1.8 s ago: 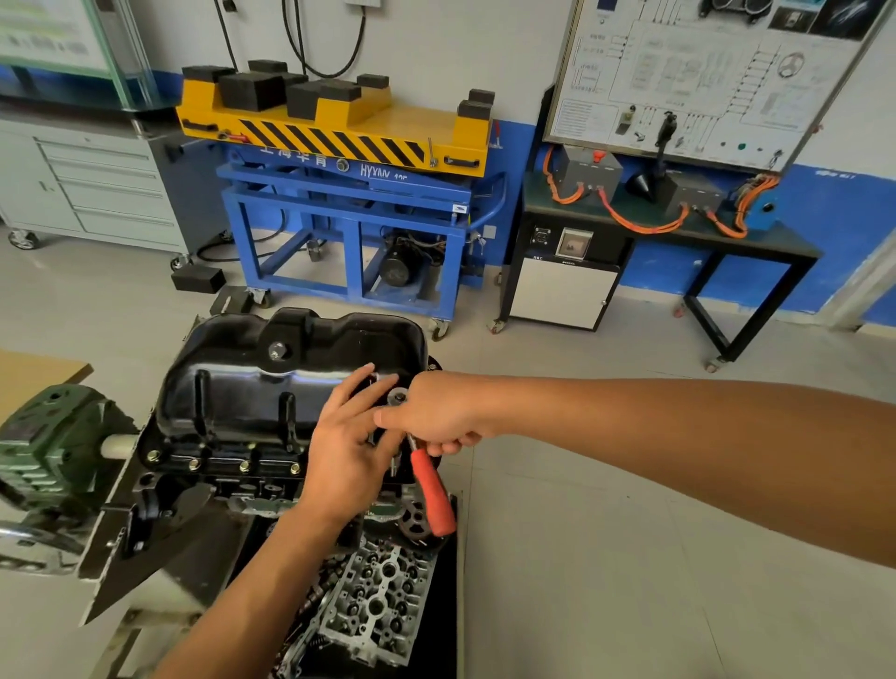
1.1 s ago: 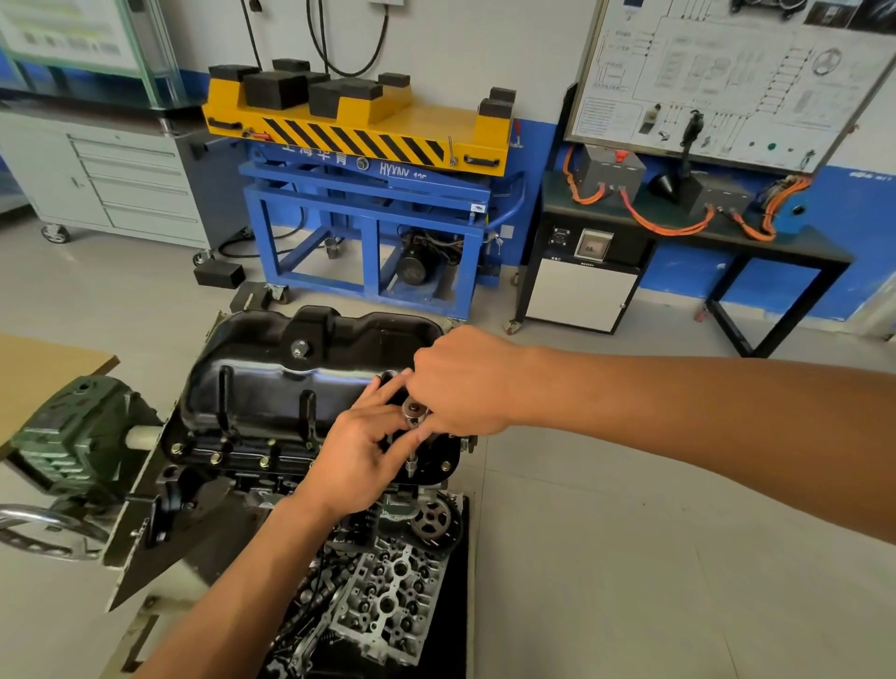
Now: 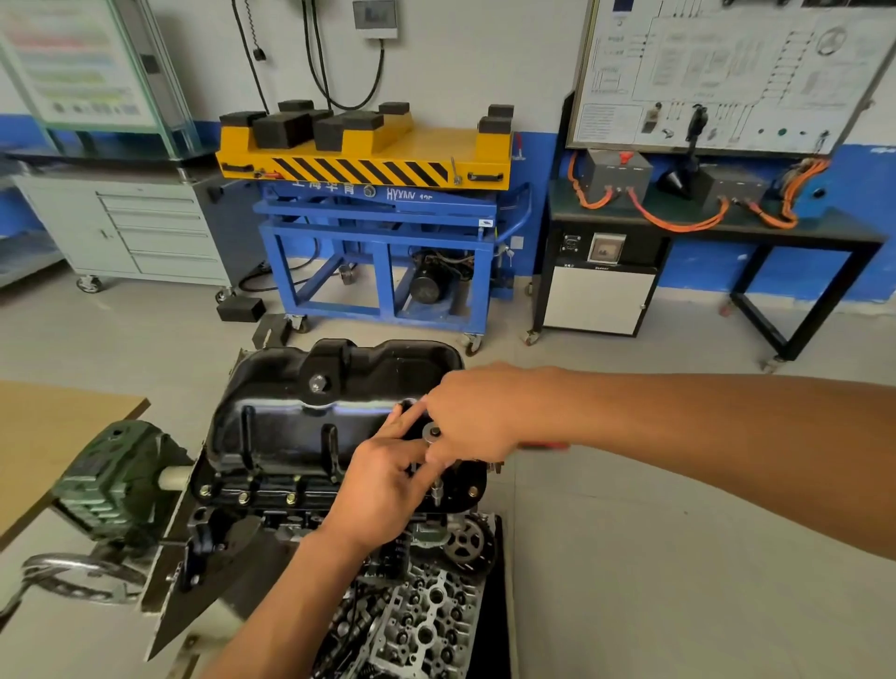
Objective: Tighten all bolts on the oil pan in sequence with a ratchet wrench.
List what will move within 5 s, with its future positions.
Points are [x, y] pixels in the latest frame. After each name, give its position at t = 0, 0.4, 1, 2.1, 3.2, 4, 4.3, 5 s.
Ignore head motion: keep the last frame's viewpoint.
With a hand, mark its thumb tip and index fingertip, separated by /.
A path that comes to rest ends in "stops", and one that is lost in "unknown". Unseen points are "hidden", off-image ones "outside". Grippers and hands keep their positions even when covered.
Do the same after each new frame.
red-handled ratchet wrench: [437, 437] [442, 416] [455, 508] [432, 441] [440, 413] [436, 440] [432, 386] [517, 480]
left hand: [444, 452]/[426, 482] [453, 454]/[436, 477] [439, 453]/[418, 488] [456, 456]/[429, 484] [453, 460]/[443, 477] [451, 456]/[438, 483] [446, 461]/[444, 473] [455, 454]/[439, 487]
right hand: [429, 447]/[466, 446] [441, 412]/[443, 424] [403, 458]/[462, 460] [443, 446]/[459, 444] [432, 453]/[434, 442] [436, 449]/[461, 447] [446, 439]/[446, 451] [427, 454]/[459, 446]

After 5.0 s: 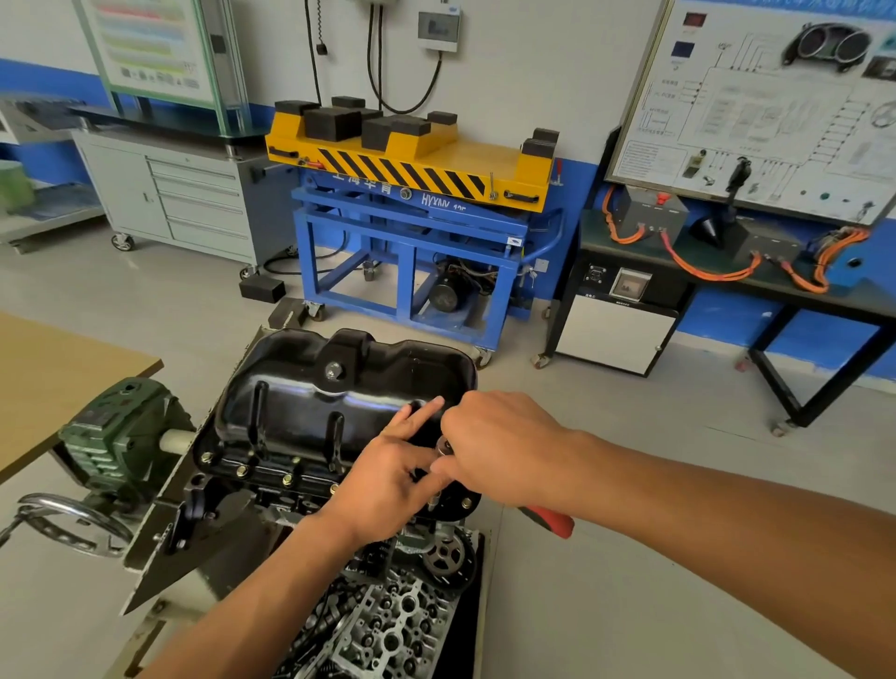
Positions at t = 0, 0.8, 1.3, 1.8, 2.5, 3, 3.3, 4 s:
red-handled ratchet wrench: [515, 498] [442, 391] [436, 450] [453, 393] [437, 446] [480, 471] [488, 439] [495, 466]
left hand: [457, 462]/[436, 493] [442, 473]/[429, 496] [458, 462]/[430, 494] [451, 471]/[436, 491] [455, 462]/[424, 496] [451, 463]/[444, 481] [448, 460]/[444, 479] [460, 457]/[459, 428]
right hand: [430, 457]/[465, 455] [448, 452]/[436, 459] [432, 455]/[459, 465] [453, 454]/[426, 449] [431, 452]/[460, 461] [467, 496]/[493, 481] [502, 457]/[508, 446] [506, 501]/[538, 488]

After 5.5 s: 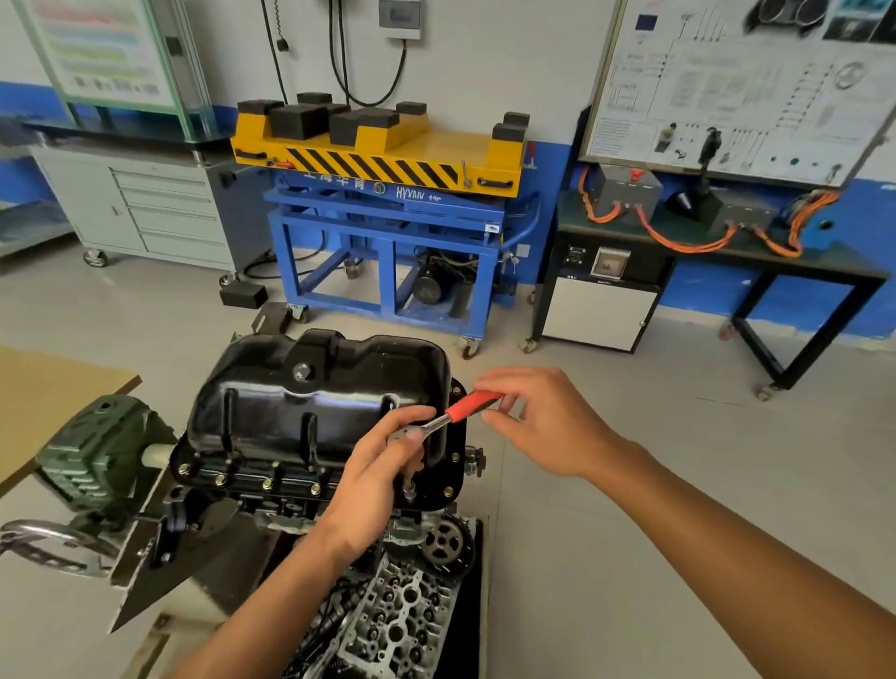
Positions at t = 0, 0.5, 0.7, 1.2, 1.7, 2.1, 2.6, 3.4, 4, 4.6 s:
red-handled ratchet wrench: [449, 416] [455, 469] [466, 453] [454, 407] [451, 467] [413, 499] [454, 489] [456, 412] [440, 500] [487, 482]
left hand: [422, 432]/[441, 417] [412, 402]/[435, 418] [417, 408]/[442, 417] [439, 393]/[462, 387] [418, 395]/[443, 406] [431, 398]/[453, 410] [424, 405]/[456, 406] [439, 405]/[465, 391] [450, 413]/[474, 416] [456, 423]/[476, 419]
right hand: [486, 416]/[468, 392] [496, 501]/[486, 475] [516, 465]/[501, 452] [482, 368]/[471, 368] [472, 517]/[499, 503] [363, 557]/[388, 568] [460, 557]/[493, 538] [481, 408]/[470, 373] [415, 528]/[477, 541] [492, 516]/[540, 498]

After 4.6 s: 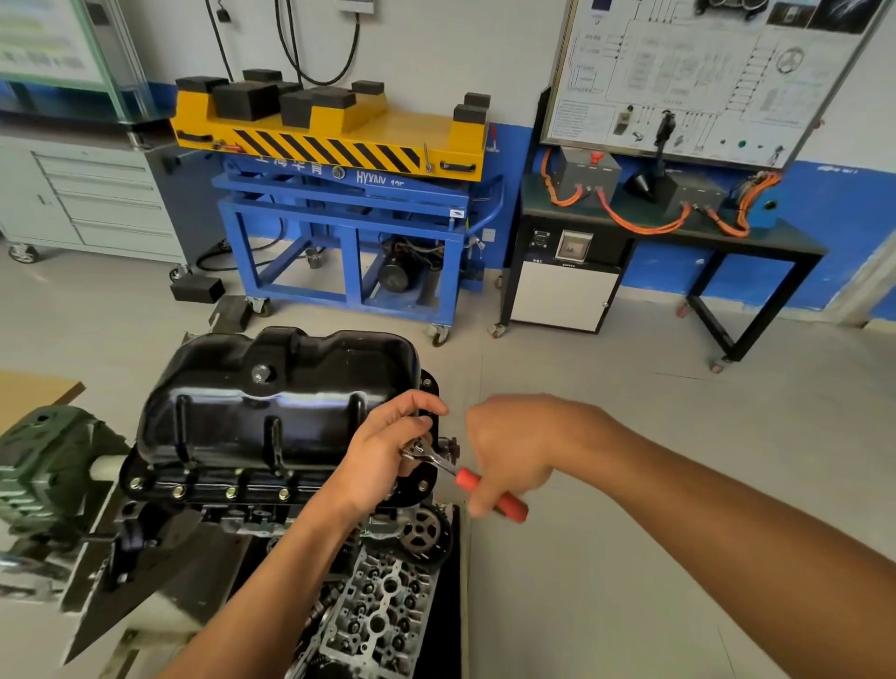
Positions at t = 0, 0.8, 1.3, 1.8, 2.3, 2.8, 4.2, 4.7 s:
red-handled ratchet wrench: [461, 476] [433, 420] [391, 500] [438, 451] [426, 407] [412, 484] [412, 487] [436, 424]
left hand: [426, 419]/[447, 413] [402, 402]/[423, 400] [411, 397]/[431, 414] [398, 408]/[418, 416] [402, 390]/[426, 389] [405, 399]/[428, 411] [404, 398]/[426, 422] [404, 406]/[433, 395]
right hand: [466, 510]/[514, 489] [444, 427]/[459, 414] [345, 526]/[414, 519] [452, 484]/[472, 453] [430, 405]/[449, 398] [379, 499]/[448, 495] [386, 501]/[451, 501] [457, 413]/[459, 424]

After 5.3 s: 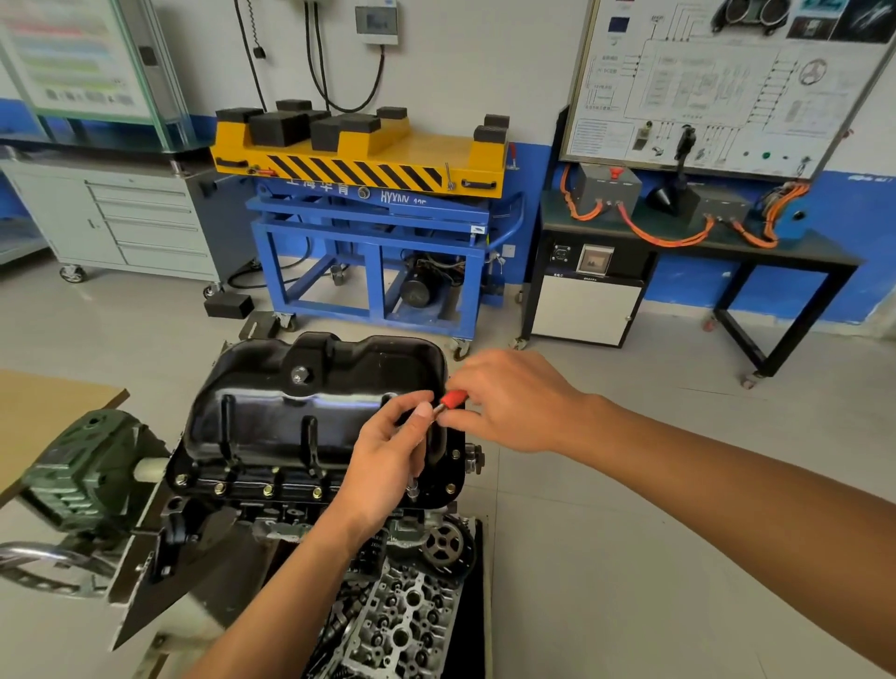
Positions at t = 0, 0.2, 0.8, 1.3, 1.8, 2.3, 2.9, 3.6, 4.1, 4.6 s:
red-handled ratchet wrench: [444, 406] [463, 422] [434, 496] [462, 426] [446, 406] [472, 435] [464, 443] [392, 450] [368, 497] [409, 430]
left hand: [428, 397]/[441, 395] [425, 393]/[445, 400] [423, 408]/[447, 406] [440, 408]/[460, 407] [451, 428]/[461, 393] [445, 409]/[457, 387] [439, 407]/[459, 415] [355, 399]/[380, 417] [366, 398]/[388, 416] [368, 408]/[395, 412]
right hand: [433, 413]/[461, 410] [449, 421]/[496, 425] [404, 518]/[464, 497] [473, 423]/[478, 420] [444, 402]/[448, 387] [459, 444]/[499, 435] [461, 452]/[509, 454] [385, 469]/[443, 471] [336, 527]/[411, 531] [423, 440]/[446, 434]

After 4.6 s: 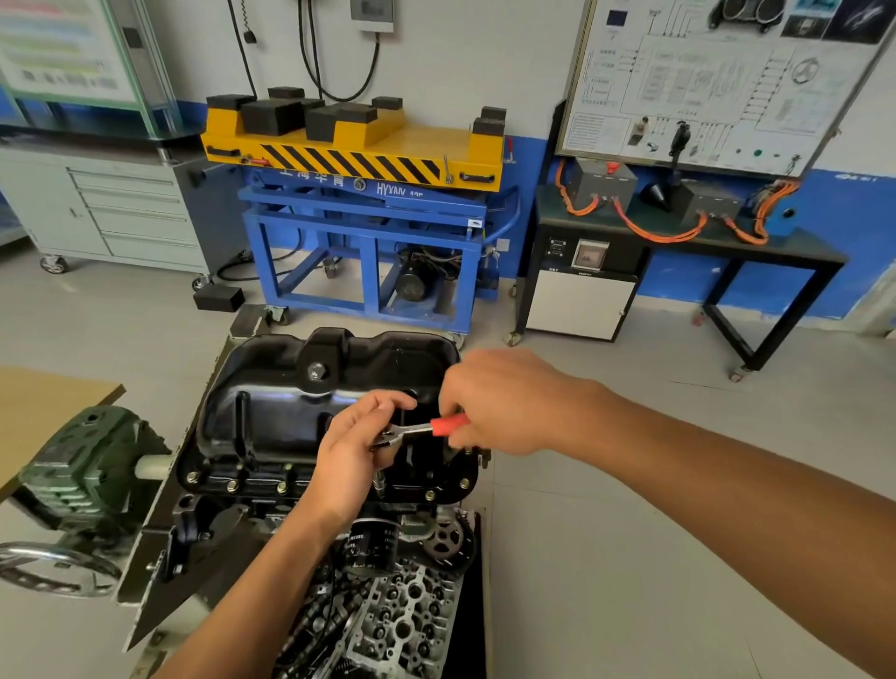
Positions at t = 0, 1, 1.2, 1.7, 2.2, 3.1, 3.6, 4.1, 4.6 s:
red-handled ratchet wrench: [431, 427] [395, 494] [412, 482] [425, 410] [426, 438] [438, 438] [437, 428] [375, 489] [428, 426]
left hand: [390, 404]/[416, 408] [399, 395]/[422, 411] [390, 397]/[418, 406] [408, 406]/[438, 399] [393, 385]/[416, 399] [402, 405]/[420, 417] [411, 390]/[418, 400] [403, 392]/[420, 396] [384, 418]/[425, 407]
right hand: [446, 436]/[469, 430] [365, 514]/[436, 511] [405, 501]/[464, 507] [454, 395]/[444, 397] [427, 444]/[476, 449] [452, 447]/[485, 433] [444, 433]/[478, 428] [328, 510]/[401, 494] [443, 421]/[468, 412]

